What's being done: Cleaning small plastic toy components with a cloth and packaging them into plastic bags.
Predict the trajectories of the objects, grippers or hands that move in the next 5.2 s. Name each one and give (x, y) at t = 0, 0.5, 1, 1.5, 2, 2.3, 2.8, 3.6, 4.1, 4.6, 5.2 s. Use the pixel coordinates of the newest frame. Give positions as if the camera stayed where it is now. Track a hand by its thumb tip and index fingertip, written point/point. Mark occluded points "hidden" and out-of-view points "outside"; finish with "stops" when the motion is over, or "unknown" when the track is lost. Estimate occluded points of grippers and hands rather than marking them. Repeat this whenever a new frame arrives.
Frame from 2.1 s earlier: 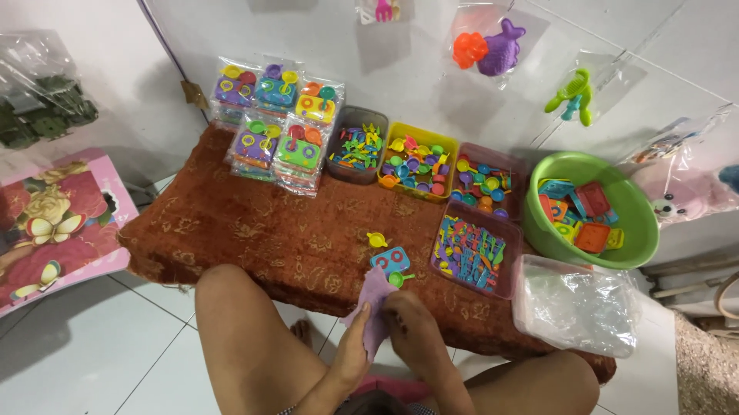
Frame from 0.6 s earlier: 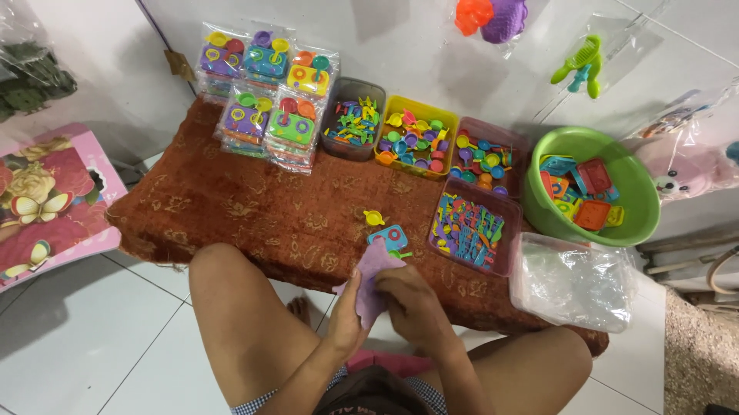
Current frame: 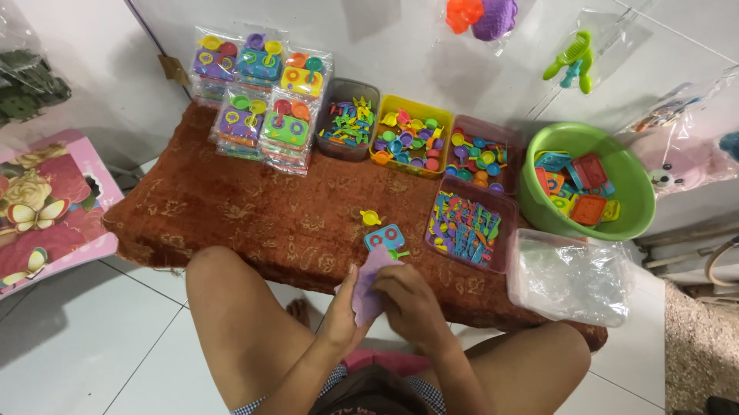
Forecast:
purple cloth: (369, 285) (369, 279) (349, 226) (321, 200) (315, 196) (318, 202) (316, 201) (323, 201) (318, 199) (338, 228) (366, 271)
small purple toy utensils: (372, 286) (373, 281) hidden hidden hidden (381, 210) stops
small blue toy utensils: hidden hidden hidden hidden hidden hidden hidden hidden (344, 106) (348, 224) (377, 262)
left hand: (353, 270)/(388, 266) (354, 265)/(386, 265) (329, 211)/(354, 208) (297, 196)/(321, 191) (298, 195)/(316, 192) (303, 199)/(319, 203) (305, 202)/(319, 201) (313, 197)/(321, 205) (309, 197)/(320, 198) (324, 218)/(348, 207) (349, 262)/(378, 250)
right hand: (387, 299)/(376, 286) (382, 290)/(376, 278) (390, 231)/(392, 226) (364, 179)/(371, 177) (346, 130)/(347, 125) (348, 128)/(349, 125) (351, 110)/(348, 107) (334, 123)/(330, 119) (345, 114)/(347, 109) (354, 235)/(350, 225) (386, 278)/(379, 263)

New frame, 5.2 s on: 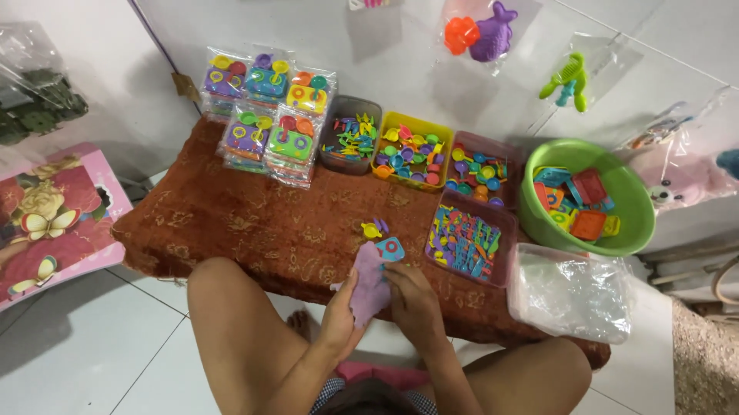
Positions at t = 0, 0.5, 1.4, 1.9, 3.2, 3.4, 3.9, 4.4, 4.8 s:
purple cloth: (368, 284) (369, 291) (370, 291) (370, 294) stops
small blue toy utensils: (380, 274) (381, 282) (377, 287) (377, 291) (378, 292) (383, 284) (377, 287) (372, 289) (381, 287)
left hand: (353, 274)/(381, 263) (353, 280)/(384, 271) (358, 286)/(388, 274) stops
right hand: (388, 291)/(381, 276) (389, 298)/(382, 285) (381, 306)/(378, 294) (382, 310)/(378, 295) (384, 313)/(378, 297) (390, 307)/(383, 288) (386, 304)/(380, 289) (382, 309)/(375, 294) (392, 307)/(384, 290)

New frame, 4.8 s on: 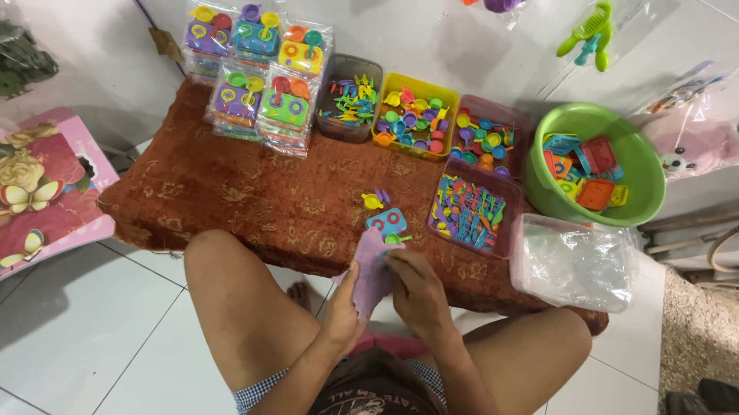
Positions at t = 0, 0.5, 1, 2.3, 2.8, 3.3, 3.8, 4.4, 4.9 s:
purple cloth: (369, 272) (372, 272) (371, 274) (353, 266) (369, 270) (371, 273) (380, 285) (403, 283) (401, 282)
small blue toy utensils: (381, 261) (390, 260) (388, 262) hidden (400, 197) stops
purple toy cutlery set: hidden hidden hidden hidden hidden (487, 191) (382, 282) (398, 282) (391, 292)
left hand: (354, 265)/(385, 252) (355, 267)/(384, 256) (350, 266)/(382, 255) (339, 267)/(353, 256) (355, 271)/(369, 262) (355, 271)/(370, 262) (363, 263)/(386, 266) (387, 283)/(397, 275) (357, 273)/(376, 287)
right hand: (393, 279)/(384, 263) (397, 277)/(390, 260) (394, 274)/(390, 262) (399, 217)/(398, 205) (449, 223)/(446, 205) (490, 204)/(491, 200) (404, 291)/(396, 282) (422, 285)/(417, 275) (416, 283)/(408, 277)

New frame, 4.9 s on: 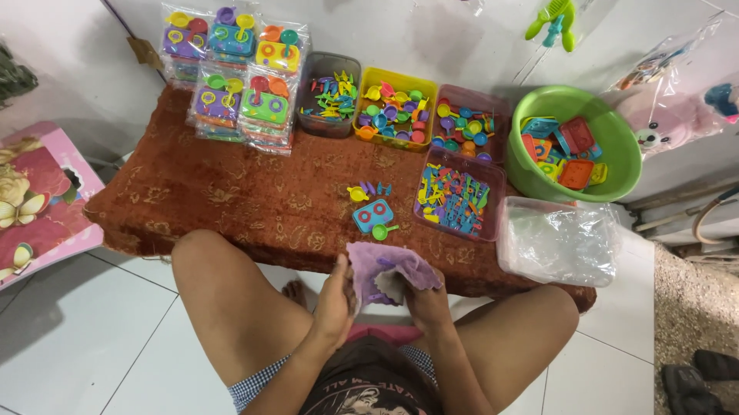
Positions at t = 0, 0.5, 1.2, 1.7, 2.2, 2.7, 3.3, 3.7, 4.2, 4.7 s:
purple toy cutlery set: (379, 280) (381, 291) (380, 293) (390, 272) (391, 270) (377, 260) (385, 253) (384, 255) (388, 250) (392, 253)
left hand: (344, 264)/(364, 277) (375, 276)/(373, 267) (373, 276)/(369, 267) (374, 281)/(369, 275) (374, 280)/(374, 274) (367, 269)/(366, 260) (373, 279)/(373, 274) (357, 261)/(371, 270) (373, 278)/(371, 268) (385, 277)/(377, 280)
right hand: (402, 270)/(395, 265) (392, 282)/(394, 293) (393, 279)/(389, 279) (391, 282)/(394, 288) (392, 283)/(396, 288) (385, 287)/(385, 281) (388, 285)/(393, 274) (397, 280)/(399, 271) (394, 287)/(401, 273) (381, 288)/(387, 270)

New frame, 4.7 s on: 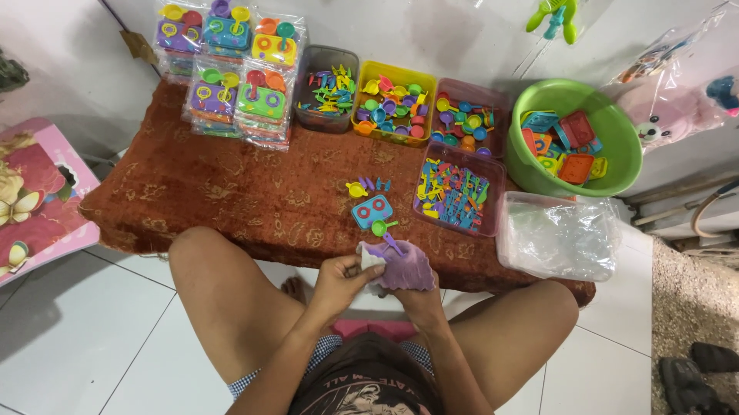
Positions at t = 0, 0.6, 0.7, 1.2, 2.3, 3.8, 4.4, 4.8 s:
purple cloth: (398, 265) (396, 259) (396, 260) (395, 258) (387, 264) (390, 268) (361, 255) (347, 241)
purple toy cutlery set: (391, 247) (386, 247) (386, 247) (382, 258) (382, 272) (391, 285) (374, 265) (391, 224)
left hand: (384, 271)/(376, 274) (378, 270)/(373, 276) (378, 272)/(374, 275) (370, 264)/(377, 264) (374, 267)/(370, 264) (376, 267)/(373, 262) (354, 254)/(354, 267) (328, 239)/(333, 241)
right hand: (380, 282)/(386, 264) (388, 279)/(393, 263) (385, 279)/(390, 266) (404, 277)/(401, 262) (394, 275)/(391, 278) (396, 275)/(394, 273) (385, 261)/(387, 249) (408, 223)/(408, 222)

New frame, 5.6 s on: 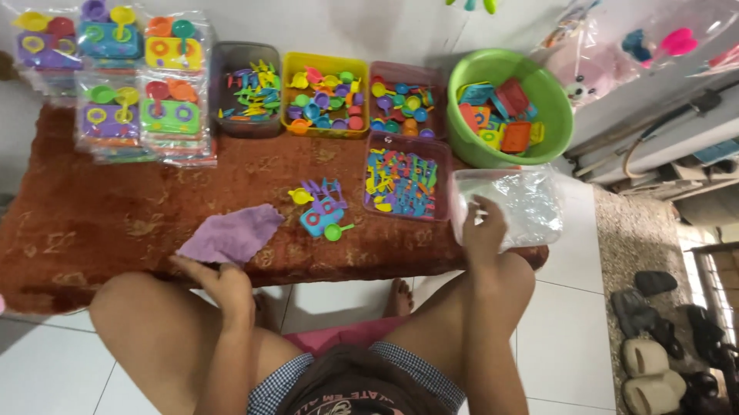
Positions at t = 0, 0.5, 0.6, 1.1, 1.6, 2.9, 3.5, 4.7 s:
blue toy stove with red burners: (322, 217) (322, 217) (322, 217) (322, 217) (323, 220) (354, 244) (332, 254) (353, 228)
clear plastic bag: hidden (513, 201) (513, 201) (364, 305) (283, 289) (301, 276) (329, 305) (340, 308)
left hand: (229, 267)/(179, 253) (259, 279)/(211, 258) (273, 286)/(231, 261) (360, 305)/(348, 262) (278, 293)/(279, 285) (302, 275)/(297, 267) (323, 293)/(296, 259) (333, 297)/(330, 285)
right hand: (467, 208)/(470, 199) (500, 205)/(500, 204) (507, 204)/(503, 201) (371, 297)/(363, 294) (316, 242)/(321, 229) (328, 286)/(340, 271) (338, 285)/(335, 286) (367, 251)/(373, 248)

